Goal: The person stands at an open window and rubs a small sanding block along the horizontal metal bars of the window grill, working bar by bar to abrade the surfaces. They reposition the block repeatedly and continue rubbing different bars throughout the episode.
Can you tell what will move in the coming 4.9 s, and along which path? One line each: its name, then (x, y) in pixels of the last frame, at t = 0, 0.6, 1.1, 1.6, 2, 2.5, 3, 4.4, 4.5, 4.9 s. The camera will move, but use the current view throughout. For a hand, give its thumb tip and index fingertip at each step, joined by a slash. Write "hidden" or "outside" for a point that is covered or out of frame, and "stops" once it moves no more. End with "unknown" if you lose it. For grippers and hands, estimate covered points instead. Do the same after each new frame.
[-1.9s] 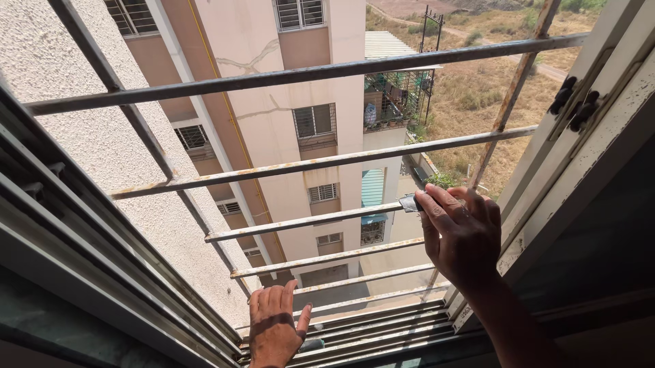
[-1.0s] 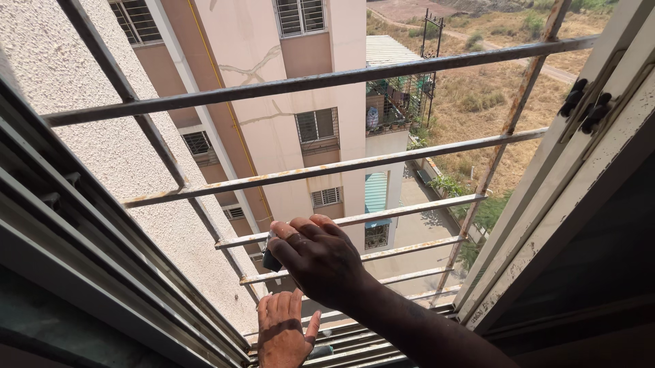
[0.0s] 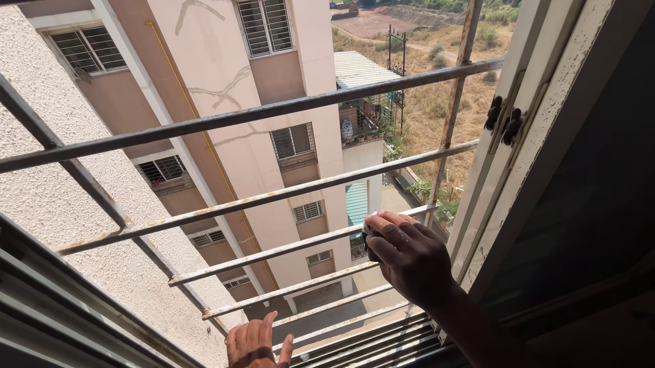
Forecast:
small folded grey-black sandpaper: (369, 237) (359, 272) (245, 306) (280, 295) (361, 274) (392, 292) (302, 318) (335, 311) (308, 321) (327, 315)
left hand: (287, 338)/(273, 310) (289, 337)/(273, 308) (290, 354)/(275, 326) (294, 341)/(273, 317) (293, 339)/(275, 312) stops
right hand: (371, 244)/(373, 240) (358, 283)/(356, 272) (250, 327)/(241, 316) (286, 314)/(277, 305) (363, 283)/(358, 277) (394, 298)/(390, 292) (310, 330)/(303, 324) (343, 324)/(332, 316) (318, 331)/(307, 325) (337, 326)/(325, 319)

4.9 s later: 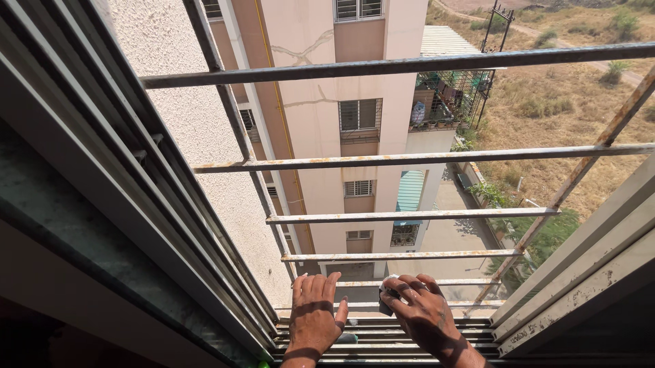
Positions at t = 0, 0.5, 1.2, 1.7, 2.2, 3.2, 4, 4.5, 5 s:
small folded grey-black sandpaper: (386, 292) (440, 289) (424, 280) (459, 255) (351, 255) (495, 224) (402, 211) (443, 217) (498, 158)
right hand: (394, 306)/(384, 296) (448, 295)/(442, 283) (423, 287)/(428, 273) (455, 263)/(473, 232) (355, 267)/(356, 232) (492, 229)/(508, 202) (399, 220)/(392, 194) (445, 225)/(448, 208) (497, 162)/(508, 148)

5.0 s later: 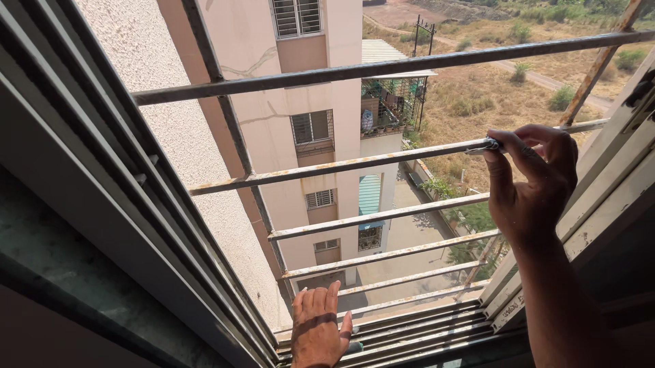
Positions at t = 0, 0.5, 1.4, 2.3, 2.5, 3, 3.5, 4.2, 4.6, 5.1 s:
small folded grey-black sandpaper: (485, 146) (341, 169) (363, 162) (457, 147) (460, 148) (416, 216) (412, 218) (340, 228) (340, 233) (272, 204)
left hand: (349, 317)/(334, 281) (349, 318)/(330, 281) (346, 317)/(329, 281) (344, 313)/(329, 277) (352, 316)/(332, 280) (375, 301)/(368, 282) (409, 228)/(412, 202) (343, 239)/(339, 217) (331, 233)/(337, 213) (262, 217)/(262, 204)
right hand: (485, 149)/(492, 136) (344, 172)/(348, 149) (370, 166)/(370, 155) (458, 151)/(464, 136) (462, 154)/(468, 140) (422, 220)/(421, 206) (405, 225)/(410, 209) (409, 230)/(445, 213) (409, 227)/(447, 215) (409, 220)/(447, 214)

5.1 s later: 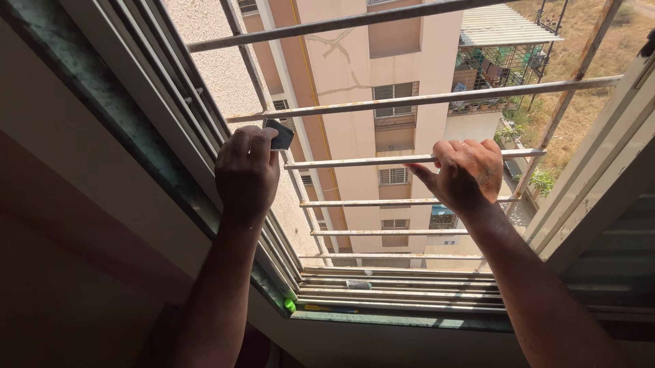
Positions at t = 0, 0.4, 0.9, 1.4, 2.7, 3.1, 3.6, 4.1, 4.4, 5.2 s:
small folded grey-black sandpaper: (279, 134) (290, 146) (286, 135) (291, 145) (290, 152) (286, 131) (292, 139) (297, 181) (306, 199) (306, 197)
left hand: (273, 144)/(269, 132) (286, 159)/(283, 146) (286, 149)/(278, 135) (291, 158)/(284, 150) (294, 163)/(287, 150) (281, 141)/(278, 129) (290, 147)/(284, 138) (300, 191)/(294, 185) (308, 212)/(304, 199) (307, 209)/(303, 197)

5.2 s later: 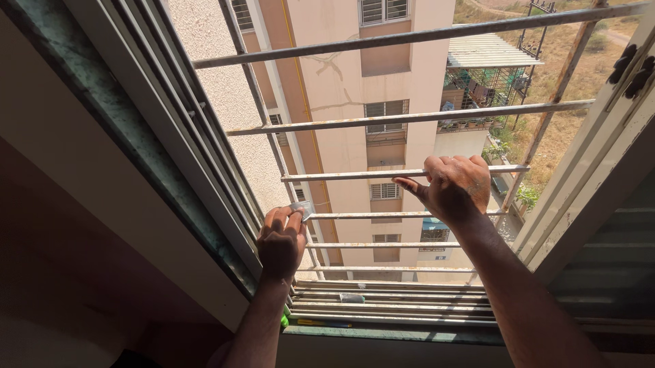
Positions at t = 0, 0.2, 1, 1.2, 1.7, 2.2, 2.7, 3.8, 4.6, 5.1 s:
small folded grey-black sandpaper: (302, 211) (300, 196) (344, 218) (357, 219) (369, 217) (400, 218) (368, 216) (354, 218) (419, 217) (415, 217)
left hand: (303, 222)/(300, 210) (299, 210)/(296, 198) (338, 231)/(340, 218) (351, 225)/(352, 216) (364, 222)/(365, 217) (392, 224)/(390, 225) (361, 223)/(362, 221) (347, 228)/(352, 218) (412, 223)/(410, 223) (403, 226)/(405, 226)

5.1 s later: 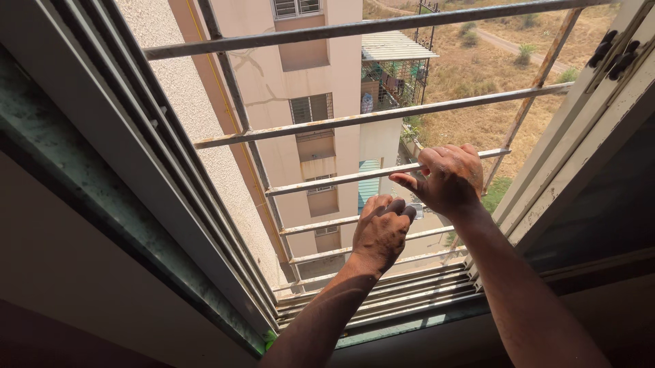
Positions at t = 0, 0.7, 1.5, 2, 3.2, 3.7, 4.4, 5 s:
small folded grey-black sandpaper: (414, 211) (405, 209) (398, 206) (408, 203) (382, 250) (390, 243) (415, 237) (322, 256)
left hand: (404, 222)/(405, 221) (400, 211)/(406, 212) (389, 223)/(369, 217) (379, 218)/(371, 218) (373, 221)/(369, 219) (369, 215)/(368, 218) (368, 217)/(367, 218) (369, 227)/(366, 220)
right hand: (388, 182)/(428, 176) (404, 199)/(414, 180) (408, 214)/(406, 205) (416, 213)/(417, 213) (375, 257)/(378, 250) (393, 246)/(392, 241) (421, 243)/(414, 236) (335, 270)/(337, 265)

